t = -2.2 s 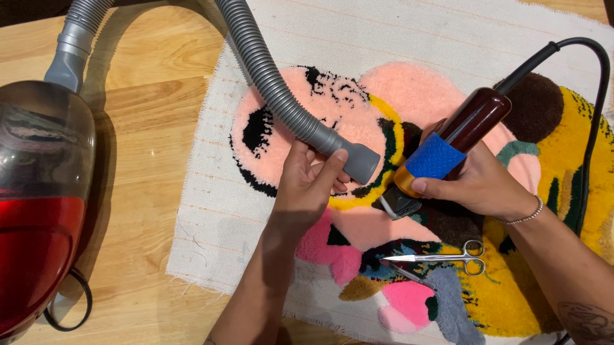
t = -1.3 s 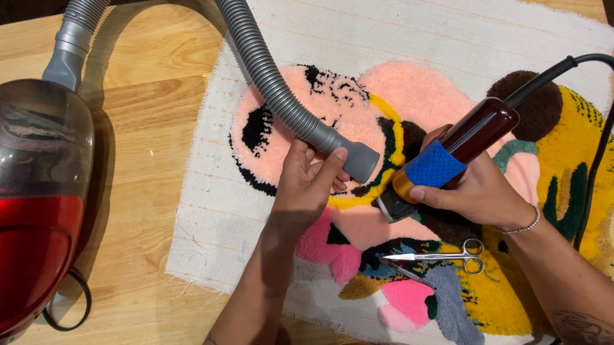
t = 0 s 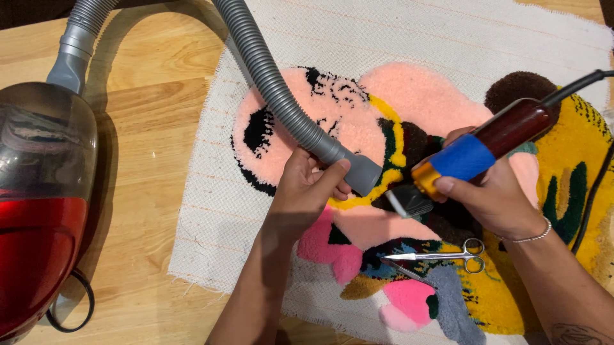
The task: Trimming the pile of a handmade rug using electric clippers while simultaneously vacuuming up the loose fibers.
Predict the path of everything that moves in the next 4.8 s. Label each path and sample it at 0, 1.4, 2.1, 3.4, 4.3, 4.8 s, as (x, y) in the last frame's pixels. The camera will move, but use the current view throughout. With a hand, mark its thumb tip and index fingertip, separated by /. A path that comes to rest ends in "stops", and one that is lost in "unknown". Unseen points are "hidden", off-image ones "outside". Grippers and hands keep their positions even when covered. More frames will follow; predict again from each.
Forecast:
maroon electric clippers with blue grip tape: (474, 152) (468, 142) (459, 140) (453, 154) (460, 167) (465, 172)
gray ribbed vacuum hose with nozzle: (263, 73) (251, 72) stops
left hand: (344, 164)/(340, 154) (329, 170)/(326, 159) (328, 169)/(325, 159) (327, 168)/(324, 158) (325, 170)/(325, 161) (322, 167)/(321, 159)
right hand: (439, 182)/(447, 149) (425, 163)/(438, 148) (418, 167)/(430, 144) (415, 177)/(431, 153) (417, 180)/(429, 171) (424, 180)/(432, 173)

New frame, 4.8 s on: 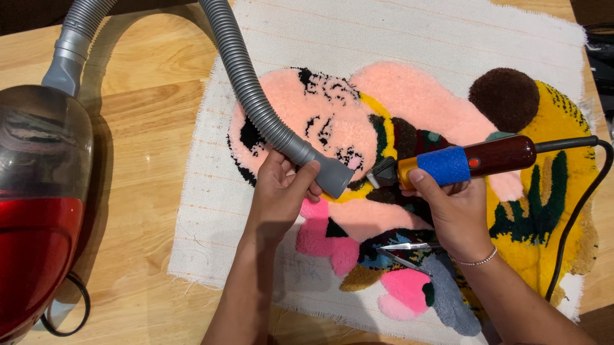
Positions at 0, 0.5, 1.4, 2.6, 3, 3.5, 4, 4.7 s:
maroon electric clippers with blue grip tape: (455, 163) (445, 167) (443, 172) (454, 186) (444, 187) (442, 191) (447, 192) (449, 194)
gray ribbed vacuum hose with nozzle: (240, 72) (240, 72) (240, 75) (254, 77) (252, 79) (250, 78) (246, 77) (244, 77)
right hand: (416, 172)/(423, 166) (406, 177)/(412, 171) (404, 184)/(418, 175) (419, 189)/(441, 172) (406, 193)/(433, 174) (407, 194)/(431, 176) (409, 193)/(436, 178) (411, 194)/(437, 179)

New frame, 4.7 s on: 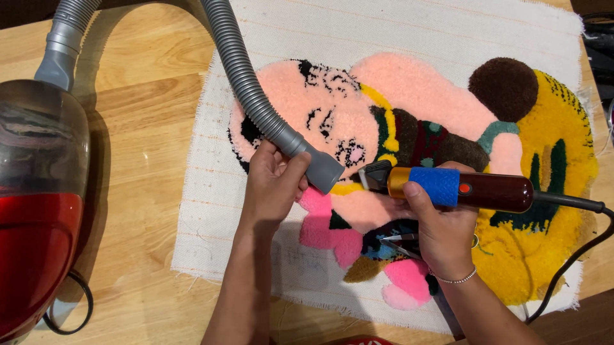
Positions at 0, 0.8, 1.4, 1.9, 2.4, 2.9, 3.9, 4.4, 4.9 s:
maroon electric clippers with blue grip tape: (448, 187) (435, 187) (435, 188) (437, 188) (427, 188) (422, 187) (509, 199) stops
gray ribbed vacuum hose with nozzle: (239, 68) (236, 69) (232, 70) (229, 71) (228, 71) (227, 72) (286, 65) (302, 57) (323, 58)
left hand: (306, 153)/(303, 145) (303, 152)/(300, 146) (294, 150)/(292, 140) (291, 150)/(289, 140) (288, 149)/(287, 141) (286, 150)/(286, 141) (352, 166)/(348, 154) (360, 158)/(355, 146) (381, 162)/(375, 152)
right hand: (410, 187)/(436, 172) (398, 188)/(425, 171) (398, 190)/(424, 172) (399, 190)/(425, 171) (390, 192)/(414, 173) (389, 188)/(409, 173) (470, 197)/(484, 184) (467, 203)/(477, 207) (467, 200)/(473, 206)

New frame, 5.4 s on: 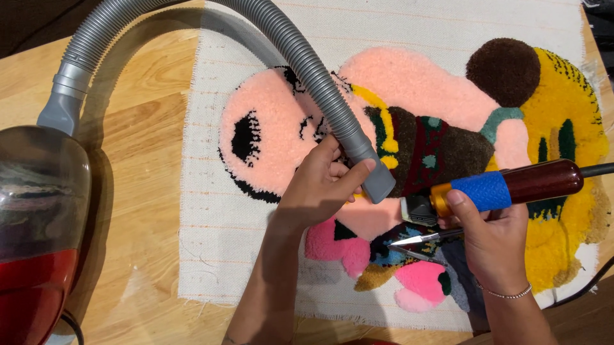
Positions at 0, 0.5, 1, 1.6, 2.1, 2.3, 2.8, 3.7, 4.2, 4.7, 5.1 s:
maroon electric clippers with blue grip tape: (492, 190) (496, 185) (487, 184) (488, 180) (482, 179) (479, 179) (482, 180) (485, 182) (476, 181) (484, 183) (477, 183)
gray ribbed vacuum hose with nozzle: (302, 59) (322, 60) (324, 60) stops
left hand: (371, 164)/(366, 147) (372, 163)/(369, 133) (372, 162)/(372, 134) (369, 160)/(354, 114) stops
right hand: (454, 193)/(463, 192) (456, 189)/(465, 190) (449, 189)/(457, 189) (453, 183)/(461, 184) (447, 183)/(450, 186) (447, 183)/(451, 186) (447, 184)/(451, 187) (447, 187)/(452, 190) (441, 186)/(446, 190) (446, 187)/(451, 191) (440, 187)/(448, 187)

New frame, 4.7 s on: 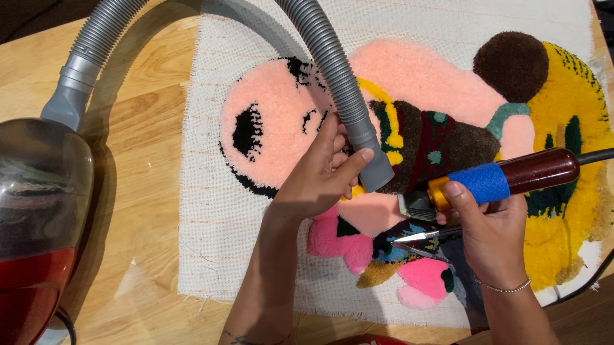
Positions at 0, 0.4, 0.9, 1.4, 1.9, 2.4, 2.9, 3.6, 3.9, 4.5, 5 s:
maroon electric clippers with blue grip tape: (490, 181) (484, 181) (477, 181) (492, 184) (480, 180) (470, 178) (469, 179) (470, 179) (466, 179) (460, 179) (469, 182)
gray ribbed vacuum hose with nozzle: (330, 56) (331, 56) (332, 55) (330, 55) (330, 56) (329, 56) (329, 56) (330, 56) (331, 56) (329, 55) (313, 60)
left hand: (368, 152)/(358, 110) (369, 152)/(360, 107) (368, 152)/(358, 105) (367, 150)/(358, 107) (367, 150)/(359, 108) (366, 149)/(357, 107) (366, 149)/(358, 110) (367, 148)/(360, 111) (367, 148)/(362, 115) (366, 148)/(360, 115) (350, 152)/(342, 112)
right hand: (451, 185)/(456, 189) (446, 185)/(453, 185) (440, 185)/(447, 185) (454, 185)/(462, 189) (441, 185)/(448, 186) (433, 183)/(441, 185) (433, 185)/(440, 186) (431, 184)/(438, 184) (428, 184)/(436, 184) (426, 185)/(432, 185) (431, 187)/(439, 186)

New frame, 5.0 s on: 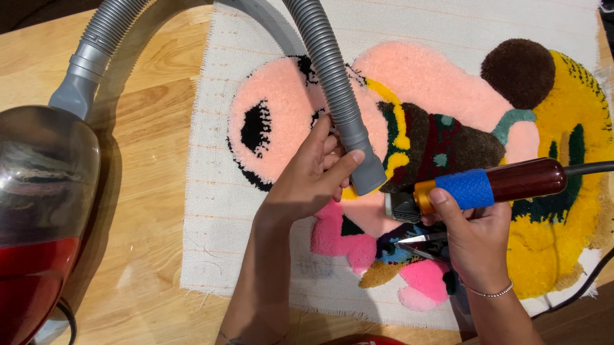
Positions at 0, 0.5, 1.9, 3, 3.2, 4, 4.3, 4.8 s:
maroon electric clippers with blue grip tape: (476, 187) (465, 185) (453, 172) (451, 171) (453, 171) (444, 167) (449, 167) (437, 166)
left hand: (360, 153)/(352, 113) (357, 151)/(353, 119) (356, 150)/(353, 125) (351, 153)/(348, 119) (348, 153)/(346, 119) (349, 152)/(343, 116) stops
right hand: (438, 191)/(445, 190) (428, 190)/(435, 191) (418, 184)/(428, 179) (415, 184)/(422, 181) (418, 185)/(428, 178) (409, 183)/(419, 171) (412, 185)/(427, 164) (402, 186)/(416, 160)

